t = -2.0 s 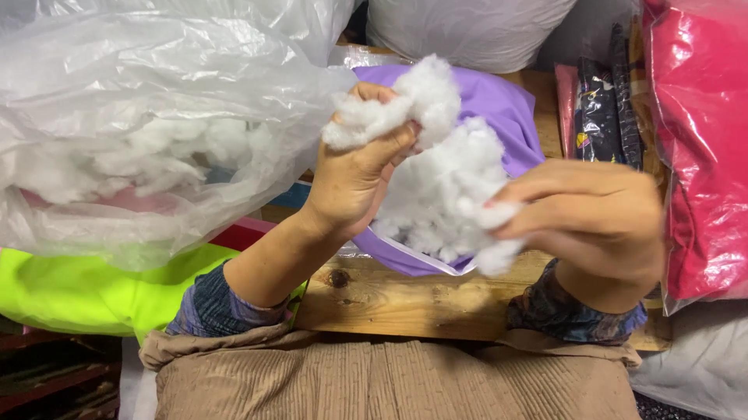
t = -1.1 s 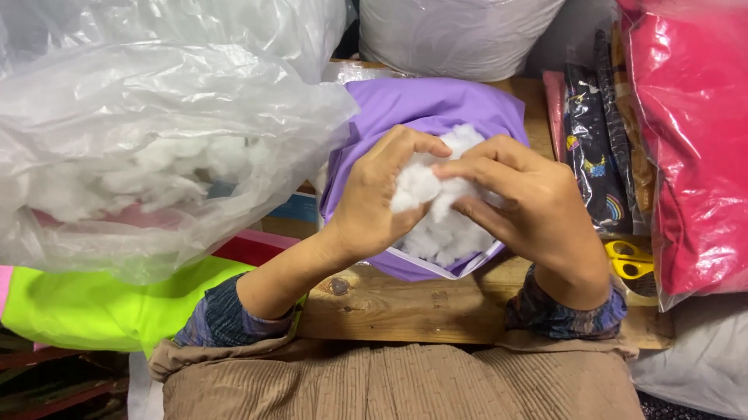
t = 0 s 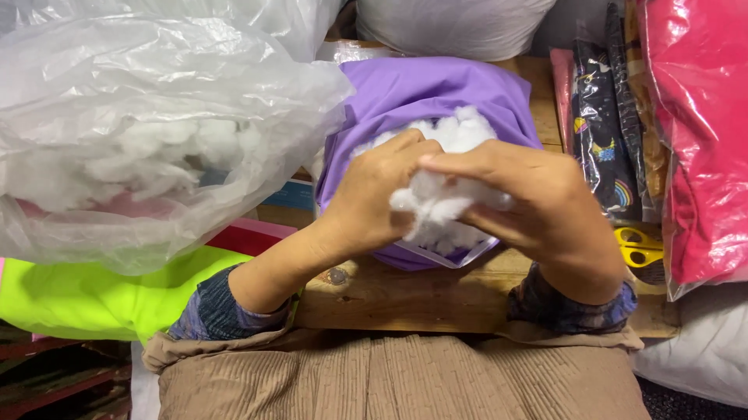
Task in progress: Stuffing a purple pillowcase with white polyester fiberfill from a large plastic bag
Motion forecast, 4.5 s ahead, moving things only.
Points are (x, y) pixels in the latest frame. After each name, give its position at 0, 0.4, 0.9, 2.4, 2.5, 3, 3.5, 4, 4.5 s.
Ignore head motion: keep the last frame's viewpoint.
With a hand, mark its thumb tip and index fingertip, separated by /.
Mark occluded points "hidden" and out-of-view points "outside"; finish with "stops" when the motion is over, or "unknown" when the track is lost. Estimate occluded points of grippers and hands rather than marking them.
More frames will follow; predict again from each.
clump of white fiberfill: (435, 198) (464, 176) (347, 112) (403, 151) (402, 145) (422, 141) (407, 139) (414, 145) (393, 142)
left hand: (429, 193)/(433, 173) (422, 182)/(426, 163) (379, 121)/(369, 110) (428, 162)/(436, 130) (426, 154)/(431, 127) (423, 140)/(418, 121) (433, 151)/(422, 136) (438, 159)/(431, 139) (438, 157)/(427, 150)
right hand: (446, 215)/(437, 169) (552, 176)/(552, 155) (461, 169)/(468, 145) (498, 127)/(502, 125) (538, 117)/(540, 114) (459, 173)/(483, 171) (510, 141)/(530, 131) (460, 165)/(480, 164) (555, 107)/(589, 108)

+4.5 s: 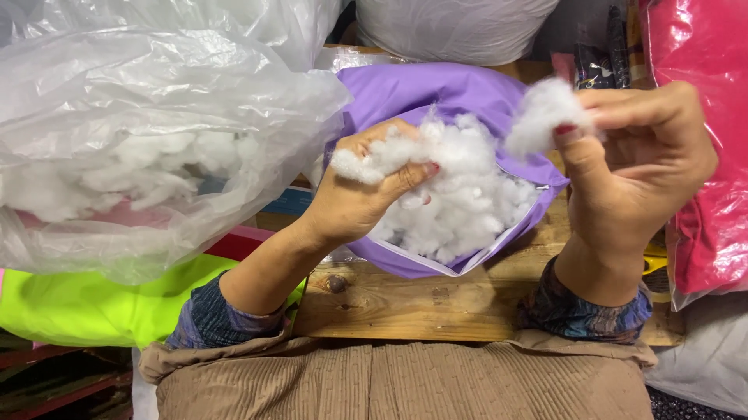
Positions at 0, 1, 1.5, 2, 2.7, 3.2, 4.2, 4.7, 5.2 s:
clump of white fiberfill: (392, 154) (412, 173) (404, 166) (411, 147) (425, 149) (424, 148) (441, 143) (456, 150) (443, 152)
left hand: (438, 169)/(427, 162) (447, 191)/(426, 173) (443, 183)/(424, 176) (426, 164)/(425, 139) (414, 158)/(438, 134) (414, 152)/(451, 132) (406, 138)/(400, 142) (430, 177)/(429, 133) (439, 172)/(423, 159)
right hand: (557, 118)/(592, 120) (448, 185)/(457, 159) (527, 133)/(555, 104) (495, 140)/(480, 140) (523, 164)/(514, 144) (471, 161)/(478, 139) (561, 169)/(576, 149) (517, 150)/(546, 118) (476, 156)/(475, 142)

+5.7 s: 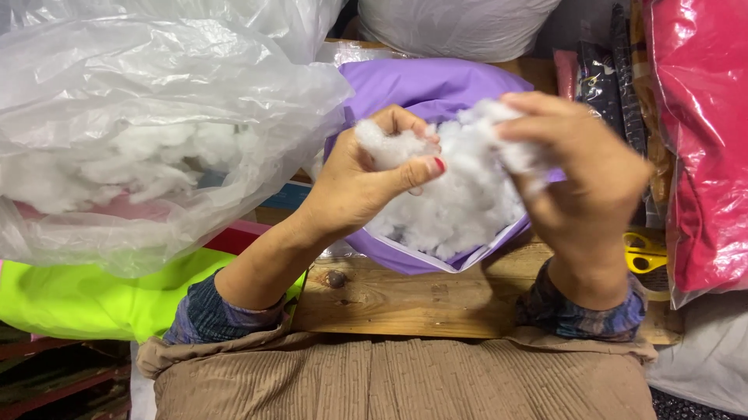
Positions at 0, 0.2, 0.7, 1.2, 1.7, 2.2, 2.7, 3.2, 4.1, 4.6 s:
clump of white fiberfill: (450, 142) (420, 158) (458, 144) (425, 145) (448, 141) (441, 141) (558, 123) (438, 173) (582, 141) (453, 155)
left hand: (440, 164)/(427, 146) (446, 179)/(432, 146) (430, 161)/(418, 144) (428, 169)/(428, 135) (438, 166)/(425, 153) (422, 151)/(436, 151) (428, 155)/(409, 135) (444, 213)/(432, 130) (428, 149)/(430, 136) (438, 172)/(432, 166)
right hand: (496, 141)/(505, 126) (457, 159)/(449, 143) (580, 137)/(584, 120) (467, 159)/(451, 134) (496, 154)/(506, 123) (479, 154)/(467, 123) (576, 140)/(607, 102) (403, 221)/(435, 131) (574, 150)/(589, 118) (446, 184)/(452, 122)

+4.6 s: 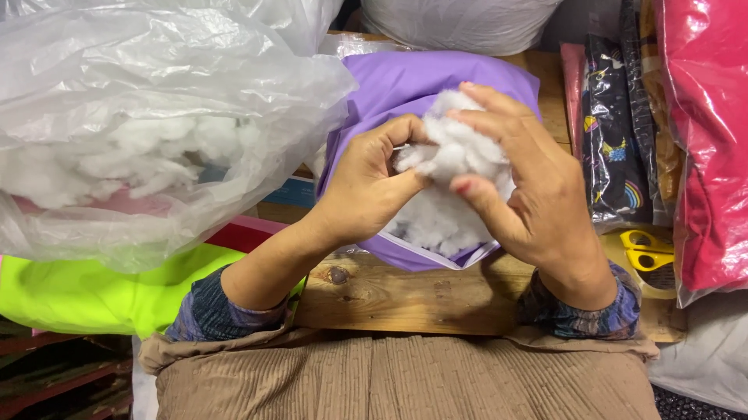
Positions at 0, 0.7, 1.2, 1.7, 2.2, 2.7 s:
clump of white fiberfill: (458, 149) (566, 134) (445, 154) (471, 150) (432, 150) (421, 162)
left hand: (442, 167)/(436, 161) (432, 148)/(430, 128) (424, 153)/(443, 116) (435, 189)/(455, 123) (414, 186)/(421, 131) (412, 191)/(414, 142)
right hand: (451, 179)/(457, 116) (548, 147)/(566, 112) (435, 175)/(447, 125) (478, 183)/(485, 121) (419, 191)/(432, 140) (419, 194)/(429, 159)

